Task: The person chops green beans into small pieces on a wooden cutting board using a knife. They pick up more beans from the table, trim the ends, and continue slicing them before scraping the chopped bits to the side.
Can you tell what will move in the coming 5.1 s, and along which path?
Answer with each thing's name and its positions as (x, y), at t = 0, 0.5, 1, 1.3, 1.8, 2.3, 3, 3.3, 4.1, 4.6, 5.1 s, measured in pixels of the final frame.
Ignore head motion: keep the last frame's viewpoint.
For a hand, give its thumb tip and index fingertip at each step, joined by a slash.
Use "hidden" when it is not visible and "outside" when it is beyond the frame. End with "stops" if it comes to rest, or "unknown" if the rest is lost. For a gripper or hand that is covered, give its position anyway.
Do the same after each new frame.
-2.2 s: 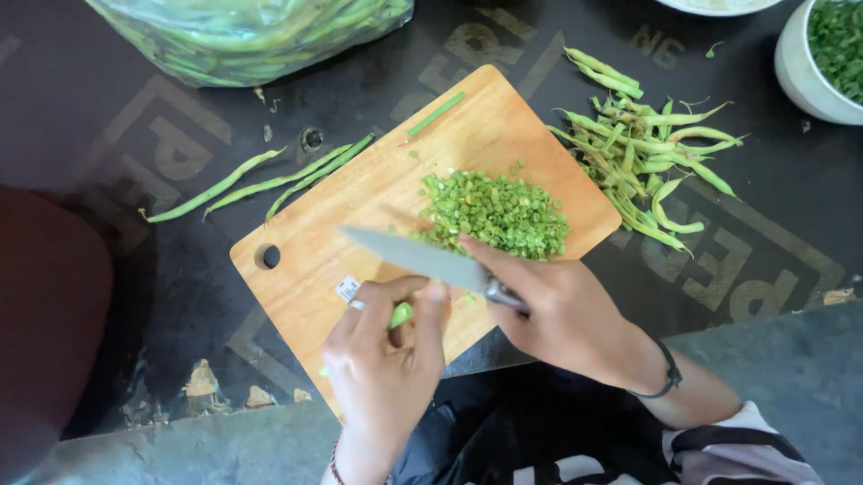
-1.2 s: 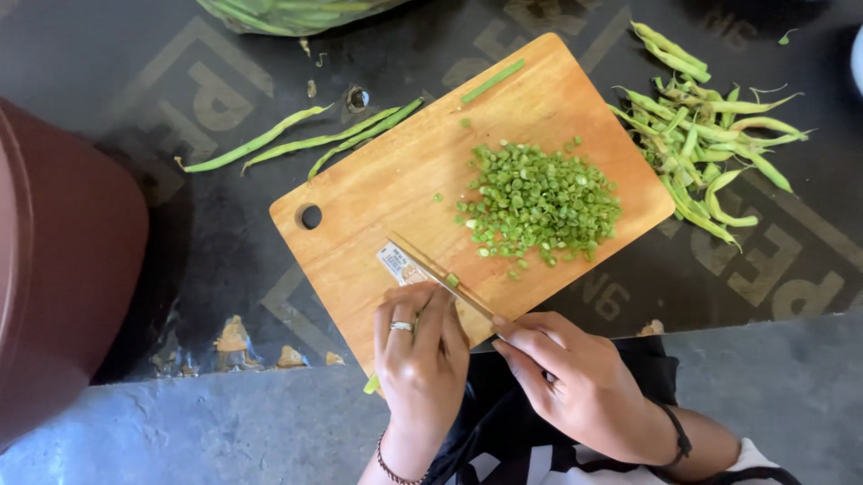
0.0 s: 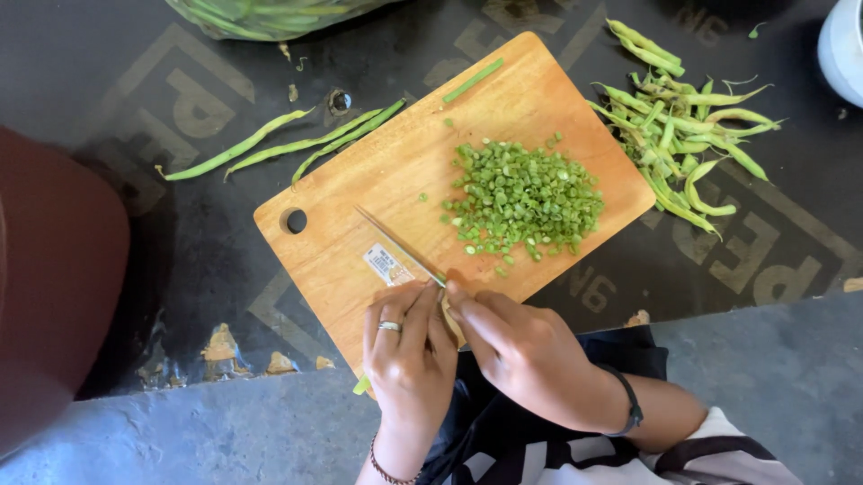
small kitchen knife: (434, 276) (455, 300) (438, 291) (424, 278) (442, 299) (423, 283) (436, 299) (431, 294) (438, 300) (424, 295) (437, 299)
left hand: (429, 308)/(429, 289) (427, 301)/(429, 292) (428, 305)/(427, 293) (429, 306)/(427, 293) (430, 303)/(420, 303) (426, 308)/(421, 315) (429, 307)/(422, 311) (428, 306)/(423, 323) (426, 307)/(421, 313) (429, 308)/(423, 327) (421, 311)/(422, 318)
right hand: (474, 328)/(456, 291) (493, 348)/(485, 317) (486, 348)/(465, 309) (476, 340)/(446, 294) (486, 353)/(469, 323) (472, 341)/(444, 299) (483, 349)/(466, 323) (481, 351)/(462, 326) (486, 345)/(472, 321) (472, 346)/(450, 316) (481, 343)/(471, 325)

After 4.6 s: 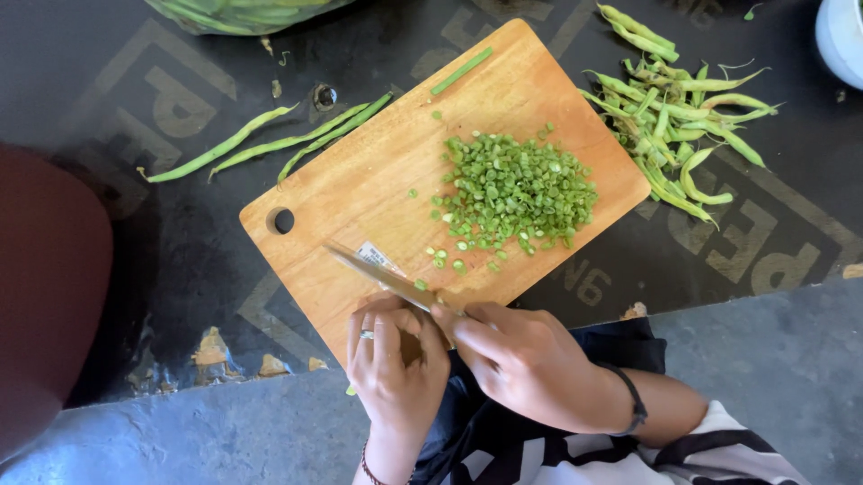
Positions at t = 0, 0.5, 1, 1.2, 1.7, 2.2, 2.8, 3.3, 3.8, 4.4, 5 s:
small kitchen knife: (413, 294) (426, 297) (436, 301) (444, 295) (432, 307) (428, 306) (443, 291) (492, 226) (517, 209) (516, 228) (473, 298)
green bean: (388, 341) (386, 344) (384, 344) (384, 344) (385, 344) (385, 343) (386, 345) (385, 346) (385, 347) (425, 325) (432, 318)
left hand: (418, 307)/(411, 327) (410, 309)/(411, 317) (407, 312)/(412, 321) (413, 307)/(413, 318) (420, 310)/(414, 319) (420, 314)/(415, 326) (418, 309)/(415, 324) (413, 310)/(417, 318) (413, 312)/(416, 319) (439, 295)/(431, 300) (437, 298)/(431, 286)
right hand: (462, 344)/(439, 314) (472, 341)/(461, 323) (490, 350)/(459, 316) (483, 341)/(477, 324) (475, 354)/(474, 337) (473, 355)/(465, 335) (487, 332)/(471, 310) (523, 268)/(516, 233) (513, 266)/(514, 202) (538, 279)/(545, 249) (506, 341)/(503, 319)

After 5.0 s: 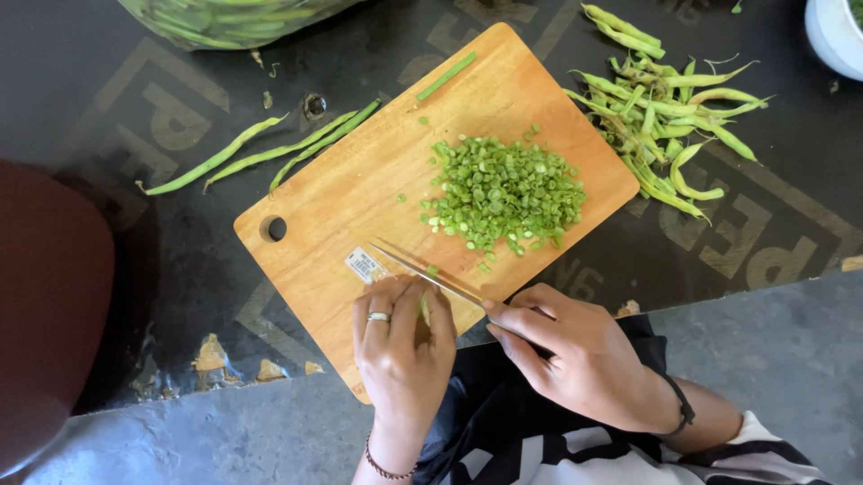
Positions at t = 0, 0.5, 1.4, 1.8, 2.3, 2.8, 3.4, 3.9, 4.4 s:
small kitchen knife: (464, 294) (443, 286) (471, 289) (460, 293) (423, 278) (463, 294) (455, 295) (420, 284) (452, 297)
green bean: (423, 314) (419, 313) (420, 307) (418, 313) (418, 314) (413, 312) (415, 313) (414, 316) (408, 322)
left hand: (428, 294)/(421, 283) (426, 293)/(421, 281) (424, 288)/(419, 280) (427, 291)/(420, 283) (426, 293)/(419, 282) (422, 295)/(415, 287) (420, 297)/(415, 290) (423, 301)/(415, 290) (420, 298)/(415, 300)
right hand: (497, 336)/(493, 314) (479, 325)/(467, 299) (508, 330)/(496, 300) (496, 332)/(484, 301) (479, 330)/(450, 288) (502, 335)/(486, 305) (489, 340)/(476, 309) (476, 335)/(443, 291) (493, 338)/(483, 311)

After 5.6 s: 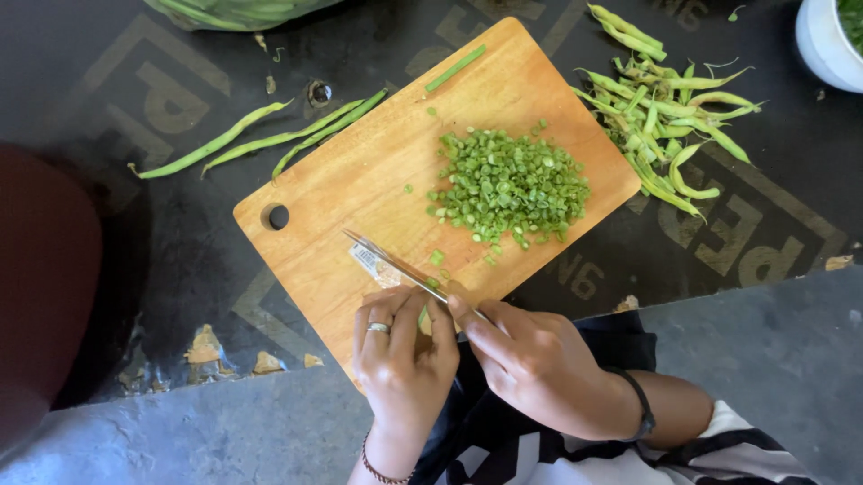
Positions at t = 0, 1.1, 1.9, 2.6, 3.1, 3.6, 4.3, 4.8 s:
small kitchen knife: (431, 290) (479, 278) (462, 305) (437, 300) (422, 291) (490, 281) (468, 306) (443, 296)
right hand: (483, 346)/(453, 302) (516, 322)/(506, 290) (500, 347)/(493, 319) (490, 349)/(462, 307) (482, 341)/(448, 299) (522, 331)/(516, 297) (503, 346)/(491, 316) (490, 341)/(463, 303)

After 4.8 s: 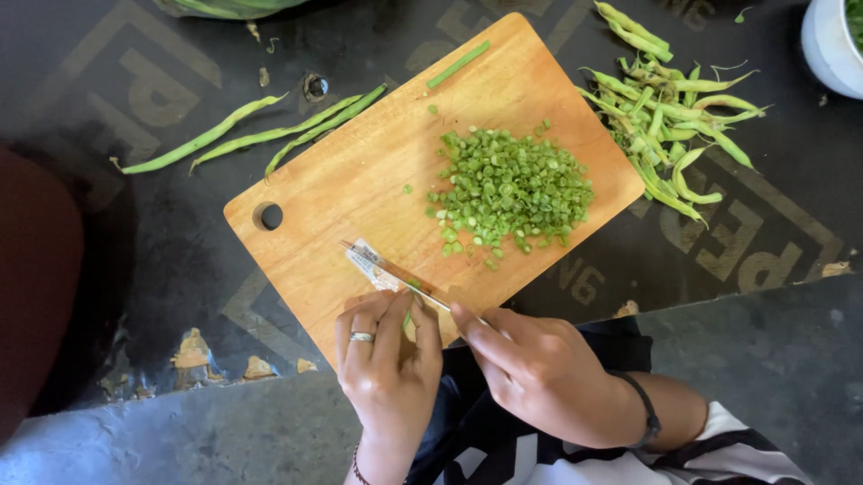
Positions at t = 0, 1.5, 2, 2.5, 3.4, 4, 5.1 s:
small kitchen knife: (434, 299) (458, 305) (443, 304) (416, 295) (442, 302) (420, 300) (455, 305)
right hand: (482, 346)/(455, 307) (496, 350)/(486, 315) (478, 353)/(470, 326) (472, 344)/(445, 302) (480, 349)/(470, 316) (477, 352)/(448, 310) (491, 347)/(483, 315)

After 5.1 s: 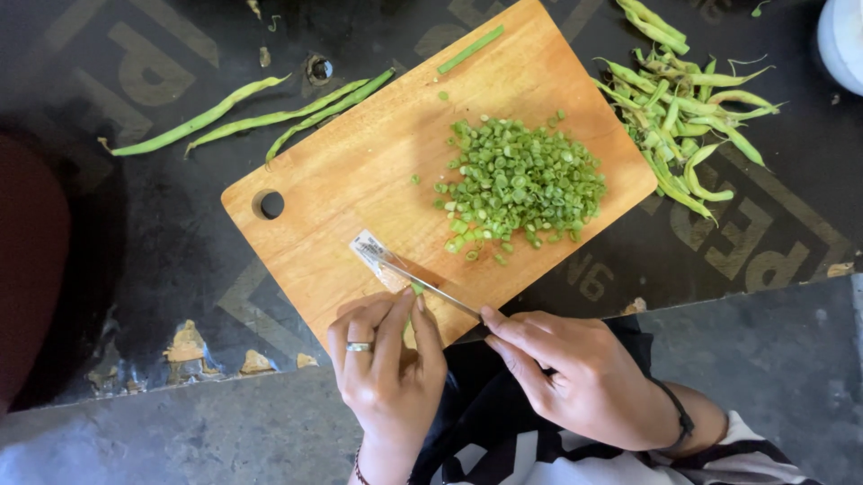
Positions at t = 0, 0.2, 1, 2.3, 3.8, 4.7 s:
small kitchen knife: (458, 304) (456, 303) (443, 302) (435, 299) (404, 280) (433, 302)
right hand: (495, 348)/(488, 316) (489, 347)/(482, 314) (497, 350)/(476, 316) (494, 358)/(463, 309) (457, 334)/(440, 295) (486, 351)/(469, 318)

